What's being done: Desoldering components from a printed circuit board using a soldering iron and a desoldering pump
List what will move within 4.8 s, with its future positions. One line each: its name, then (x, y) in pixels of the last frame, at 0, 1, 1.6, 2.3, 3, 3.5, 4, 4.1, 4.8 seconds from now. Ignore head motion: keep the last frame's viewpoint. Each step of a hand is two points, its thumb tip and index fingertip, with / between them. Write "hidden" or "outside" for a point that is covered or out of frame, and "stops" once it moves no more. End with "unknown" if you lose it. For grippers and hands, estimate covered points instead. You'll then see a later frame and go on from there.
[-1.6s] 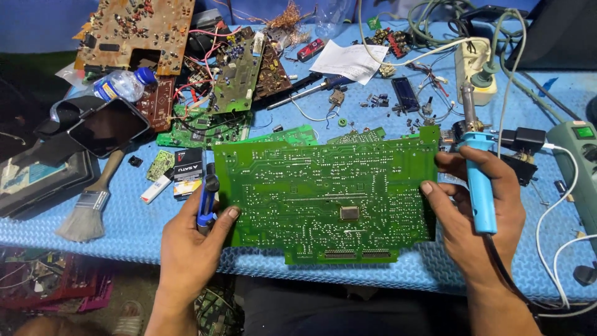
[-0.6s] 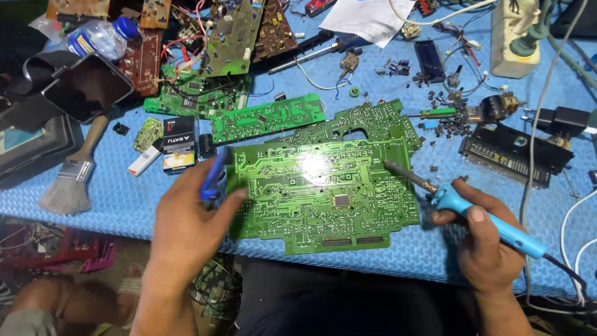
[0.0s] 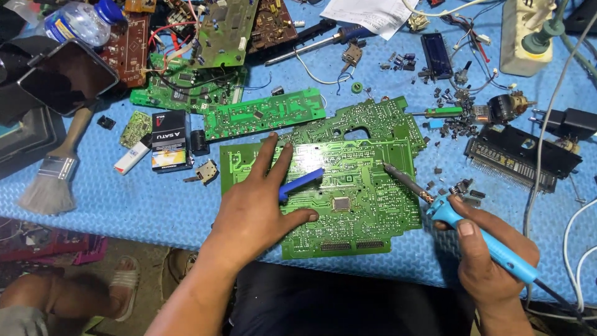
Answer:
light blue soldering iron: (450, 215) (455, 214) (456, 213) (459, 206) (443, 222) (455, 213) (454, 214) (451, 215) (440, 220)
right hand: (465, 221)/(460, 203) (476, 219)/(462, 204) (475, 220)/(460, 204) (482, 208)/(462, 194) (459, 234)/(458, 213) (473, 218)/(458, 201) (471, 219)/(458, 199) (469, 222)/(458, 200) (454, 234)/(450, 209)

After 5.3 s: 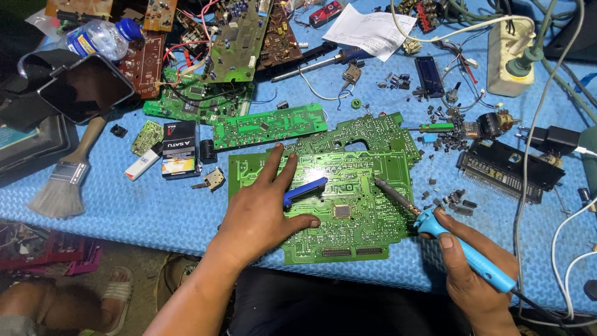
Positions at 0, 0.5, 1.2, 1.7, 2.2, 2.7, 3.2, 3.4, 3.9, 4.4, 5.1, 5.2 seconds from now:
light blue soldering iron: (432, 225) (420, 233) (415, 229) (403, 232) (417, 227) (401, 232) (417, 234) (414, 234) (404, 233) (395, 233) stops
right hand: (443, 238)/(443, 216) (427, 248)/(431, 223) (421, 244)/(427, 219) (405, 249)/(409, 228) (425, 240)/(429, 218) (402, 249)/(408, 226) (428, 247)/(432, 225) (424, 247)/(428, 225) (414, 246)/(418, 223) (401, 249)/(406, 226) (405, 249)/(412, 223) (405, 247)/(412, 221)

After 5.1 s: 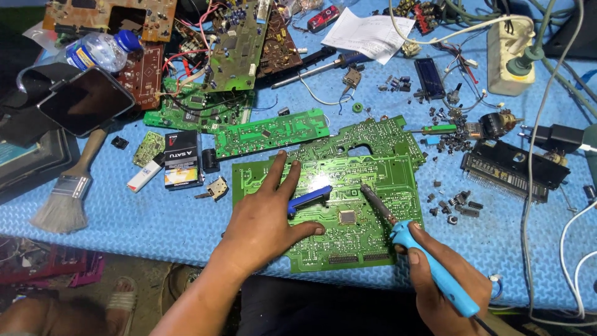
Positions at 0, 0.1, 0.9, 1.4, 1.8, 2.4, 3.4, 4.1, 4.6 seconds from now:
light blue soldering iron: (406, 237) (404, 236) (398, 238) (401, 235) (405, 237) (395, 241) (392, 240) (391, 244) (388, 239)
right hand: (413, 255)/(418, 228) (413, 253)/(418, 226) (401, 254)/(406, 230) (406, 252)/(411, 230) (411, 252)/(414, 227) (396, 258)/(403, 235) (392, 260)/(400, 234) (398, 263)/(400, 234) (397, 255)/(401, 230)

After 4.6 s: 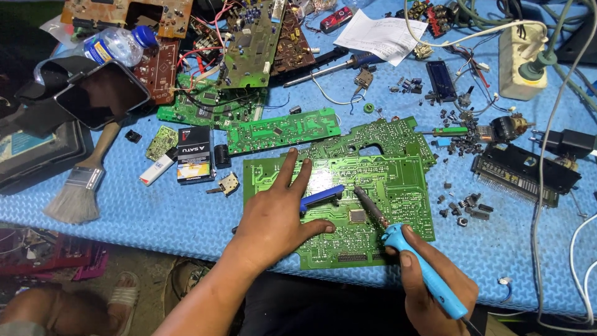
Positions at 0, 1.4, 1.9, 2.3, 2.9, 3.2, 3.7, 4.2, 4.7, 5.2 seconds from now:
light blue soldering iron: (398, 239) (395, 234) (387, 238) (392, 236) (405, 228) (408, 220) (411, 216) (386, 223) (377, 223) (375, 223)
dark blue desoldering pump: (318, 197) (318, 198) (318, 197) (318, 197) (314, 195) (270, 175) (266, 152) (268, 164) (281, 193) (282, 192)
left hand: (334, 230)/(308, 161) (333, 230)/(309, 162) (333, 230)/(308, 161) (333, 229)/(308, 161) (328, 227)/(302, 156) (288, 201)/(262, 145) (276, 168)/(259, 163) (281, 182)/(264, 155) (302, 219)/(276, 162) (303, 218)/(279, 164)
right hand: (407, 254)/(411, 230) (397, 252)/(405, 223) (388, 258)/(397, 230) (398, 253)/(405, 227) (418, 239)/(417, 214) (421, 232)/(419, 208) (426, 228)/(422, 203) (395, 238)/(395, 212) (384, 241)/(387, 212) (381, 244)/(382, 215)

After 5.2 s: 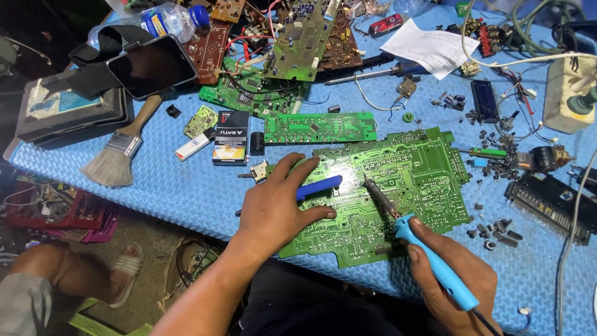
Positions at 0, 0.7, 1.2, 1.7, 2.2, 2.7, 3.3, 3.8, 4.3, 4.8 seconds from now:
light blue soldering iron: (409, 231) (419, 232) (414, 234) (408, 237) (410, 236) (403, 235) (408, 234) (402, 236) (403, 238) (392, 240)
right hand: (413, 253)/(417, 225) (429, 251)/(427, 224) (417, 255)/(418, 230) (410, 259)/(414, 234) (414, 257)/(418, 229) (403, 259)/(409, 233) (413, 256)/(418, 228) (405, 258)/(413, 234) (407, 259)/(415, 234) (399, 262)/(405, 232)

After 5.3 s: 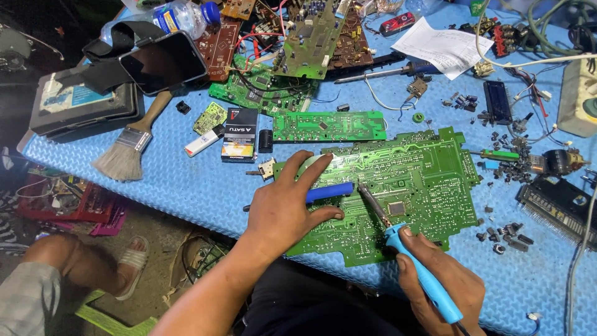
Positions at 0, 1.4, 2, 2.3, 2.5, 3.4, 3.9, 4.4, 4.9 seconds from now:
right hand: (403, 261)/(408, 235) (391, 264)/(398, 239) (392, 264)/(400, 237) (393, 262)/(401, 234) (395, 261)/(401, 234) (386, 267)/(393, 241) (404, 258)/(410, 229) (394, 260)/(402, 234) (399, 257)/(409, 231)

